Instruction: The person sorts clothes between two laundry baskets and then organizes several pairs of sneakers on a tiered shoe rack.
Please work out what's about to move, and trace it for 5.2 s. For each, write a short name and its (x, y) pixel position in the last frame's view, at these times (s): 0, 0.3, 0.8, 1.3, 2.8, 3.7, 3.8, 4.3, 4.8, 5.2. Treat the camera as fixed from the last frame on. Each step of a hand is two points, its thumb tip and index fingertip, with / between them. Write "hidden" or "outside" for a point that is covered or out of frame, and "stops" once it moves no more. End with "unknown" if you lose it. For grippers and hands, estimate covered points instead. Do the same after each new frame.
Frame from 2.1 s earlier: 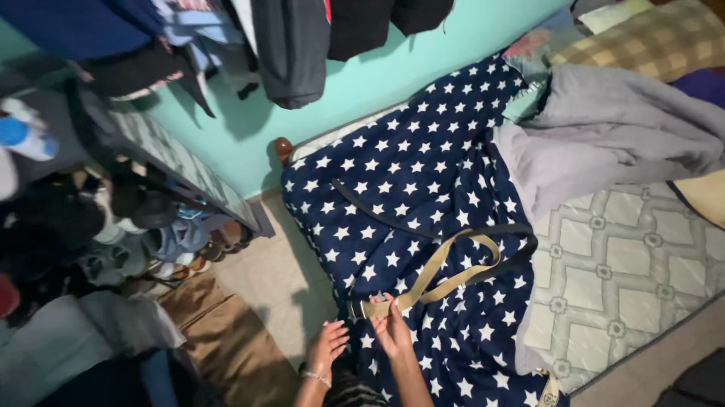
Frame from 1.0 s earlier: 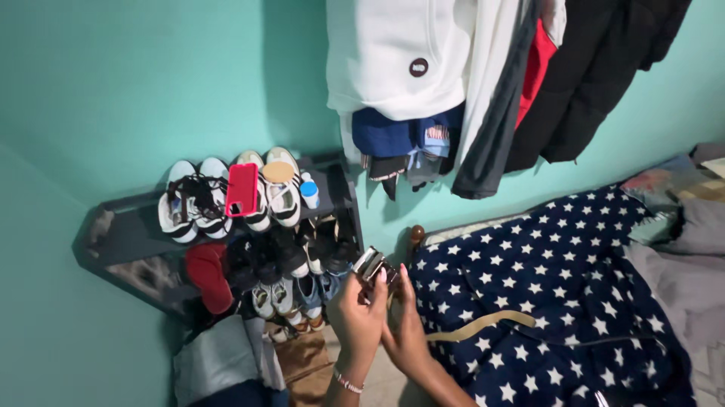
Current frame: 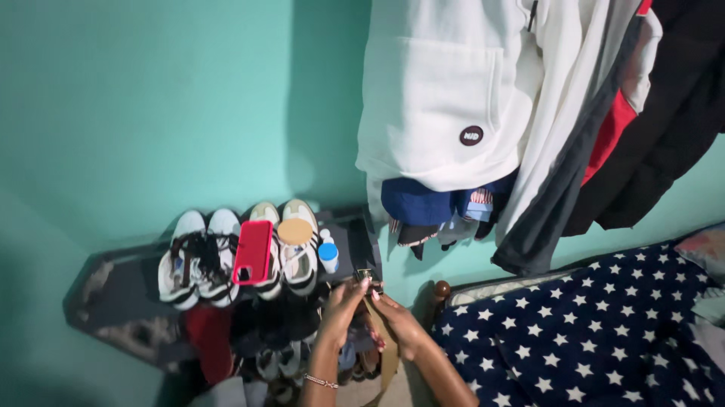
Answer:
tan belt: (389, 353) (372, 301) (364, 300) (347, 257) (347, 238) (365, 312) (368, 312) (362, 270) (366, 274) (353, 279)
left hand: (364, 282)/(374, 283) (347, 242)/(351, 244) (350, 233)/(351, 236) (363, 257)/(349, 244) (343, 262)/(340, 257) (352, 269)/(349, 262) (353, 272)/(348, 266) (351, 273)/(351, 269) (367, 239)/(361, 241) (352, 239)/(352, 239)
right hand: (377, 295)/(369, 306) (366, 276)/(358, 287) (355, 262)/(355, 248) (352, 264)/(350, 258) (346, 237)/(347, 221) (336, 239)/(334, 222) (339, 242)/(337, 224) (351, 239)/(355, 228) (358, 261)/(362, 251) (354, 276)/(362, 260)

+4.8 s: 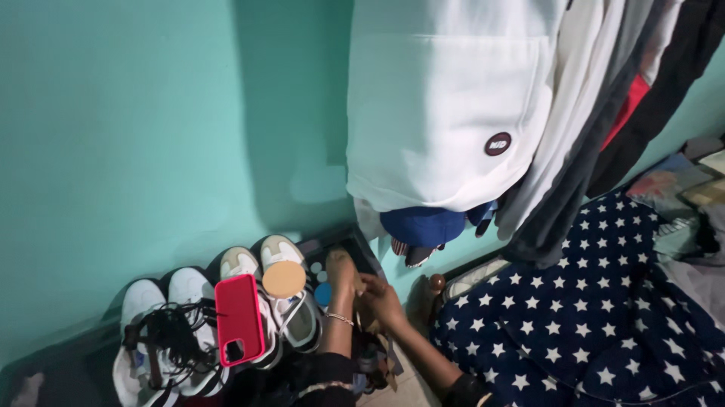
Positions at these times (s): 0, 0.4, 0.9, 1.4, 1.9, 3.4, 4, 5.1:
tan belt: (362, 296) (350, 308) (385, 350) (326, 279) stops
black belt: (600, 401) (600, 401) (600, 401) (600, 401) (686, 380) (600, 372) (709, 389) (393, 352)
left hand: (360, 263)/(353, 265) (346, 270)/(345, 269) (382, 268)/(391, 275) (572, 336)/(585, 354) (595, 353)/(604, 365) (533, 344)/(536, 348) outside (406, 320)/(410, 306)
right hand: (359, 294)/(359, 280) (359, 314)/(363, 293) (407, 336)/(404, 325) (543, 373)/(536, 369) (624, 375)/(619, 379) outside/(668, 396) (590, 406)/(586, 388) (410, 310)/(398, 287)

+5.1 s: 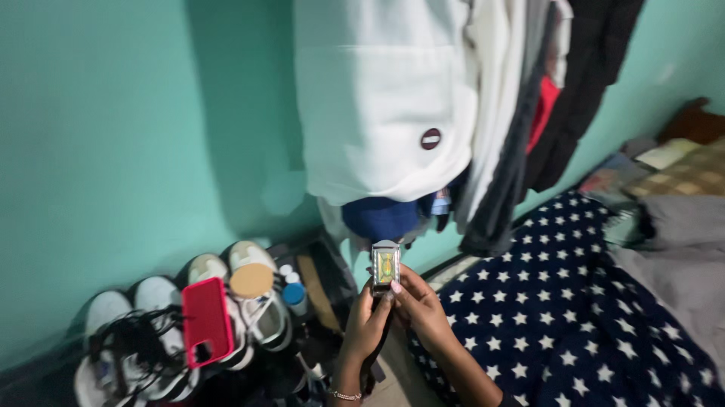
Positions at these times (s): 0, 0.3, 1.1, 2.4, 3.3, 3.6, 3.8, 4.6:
tan belt: (318, 296) (318, 296) (318, 296) (318, 296) (318, 296) (318, 296) (337, 309) (326, 309)
black belt: (383, 322) (335, 324) (334, 283) (346, 300) (344, 294) (346, 289) (336, 275) (341, 310)
left hand: (392, 293)/(396, 283) (332, 283)/(338, 277) (342, 299)/(348, 302) (333, 267)/(347, 271) (334, 266)/(317, 259) (340, 263)/(327, 246) (323, 271)/(319, 255) (298, 254)/(297, 249)
right hand: (395, 284)/(385, 267) (342, 275)/(334, 272) (329, 259)/(329, 262) (343, 291)/(350, 273) (339, 306)/(341, 268) (344, 296)/(342, 265) (344, 298)/(340, 266) (306, 271)/(306, 251)

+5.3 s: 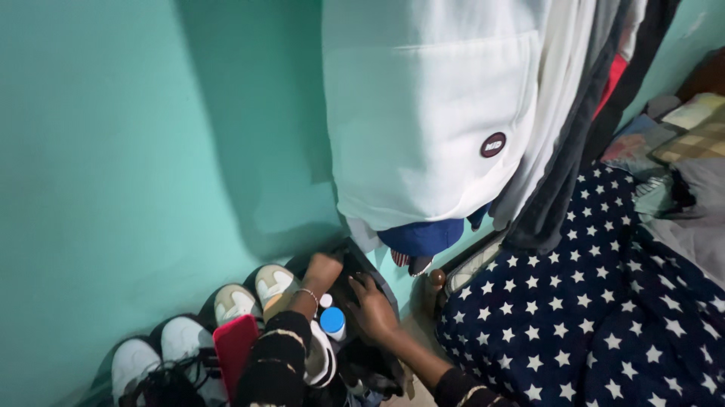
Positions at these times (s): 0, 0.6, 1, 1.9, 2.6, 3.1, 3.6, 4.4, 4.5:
tan belt: (356, 317) (351, 309) (344, 300) stops
black belt: (365, 277) (362, 275) (377, 304) (385, 316) (385, 317) (386, 308) (389, 308) (397, 316) (395, 317)
left hand: (334, 261)/(337, 255) (337, 265)/(339, 265) (370, 318)/(365, 311) (382, 329)/(382, 325) (383, 328)/(382, 319) (387, 322)/(385, 318) (394, 323)/(390, 325) (389, 301)/(365, 286) (383, 314)/(367, 293)
right hand: (349, 306)/(351, 277) (366, 312)/(363, 286) (383, 333)/(395, 310) (393, 340)/(397, 305) (397, 334)/(388, 304) (401, 336)/(402, 306) (399, 331)/(404, 310) (406, 335)/(405, 312) (396, 331)/(398, 308)

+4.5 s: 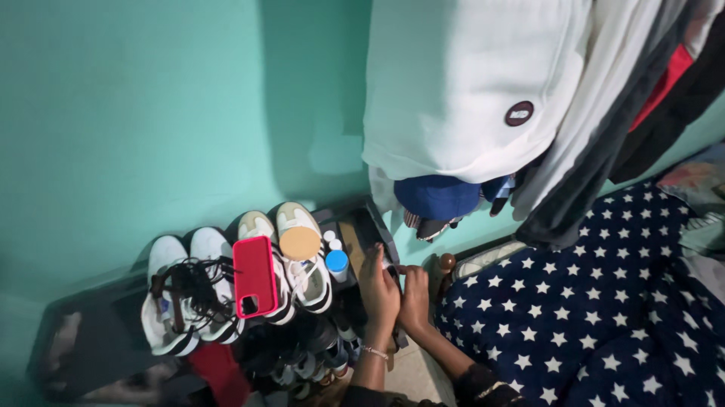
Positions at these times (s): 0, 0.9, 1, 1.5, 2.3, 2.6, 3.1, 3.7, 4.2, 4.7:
black belt: (392, 271) (372, 267) (372, 267) (372, 267) (372, 267) (372, 267) (378, 267) (378, 268) (381, 270) (390, 288)
white bottle with blue cap: (338, 265) (324, 266) (325, 267) (361, 252) (298, 285) (304, 290) stops
left hand: (381, 267)/(370, 244) (312, 266)/(317, 259) (316, 265)/(320, 260) (327, 266)/(331, 258) (274, 294)/(267, 281) (353, 281)/(346, 265) (376, 279)/(355, 260) (385, 283)/(361, 263) (360, 275)/(358, 255) (363, 279)/(355, 257)
right hand: (390, 287)/(396, 266) (321, 278)/(324, 248) (321, 276)/(324, 249) (348, 267)/(363, 239) (298, 298)/(296, 271) (348, 250)/(338, 238) (347, 243)/(337, 237) (352, 240)/(341, 233) (393, 286)/(399, 269) (394, 280)/(397, 287)

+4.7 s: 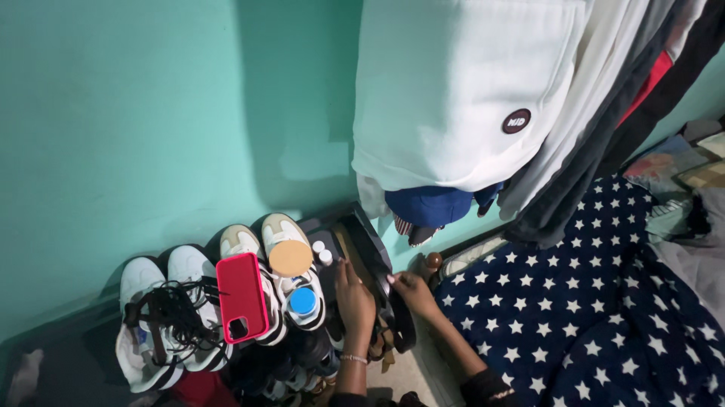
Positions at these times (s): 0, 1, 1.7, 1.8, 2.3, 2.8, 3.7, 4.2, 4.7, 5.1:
tan belt: (343, 249) (379, 316) stops
black belt: (387, 288) (370, 276) (365, 271) (365, 274) (371, 270) (385, 287) (384, 280) (384, 281) (375, 298) (357, 286)
left hand: (360, 282)/(351, 260) (355, 265)/(351, 264) (352, 258)/(345, 249) (350, 251)/(346, 248) (356, 246)/(346, 243) (374, 261)/(363, 260) (371, 256)/(361, 265) (376, 266)/(367, 276) (360, 247)/(355, 256) (337, 226)/(351, 235)
right hand: (391, 279)/(393, 286) (361, 230)/(354, 225) (367, 262)/(375, 250) (372, 280)/(381, 272) (377, 279)/(384, 273) (390, 299)/(393, 291) (393, 299)/(394, 287) (385, 295)/(390, 288) (390, 284)/(397, 276) (363, 275)/(363, 254)

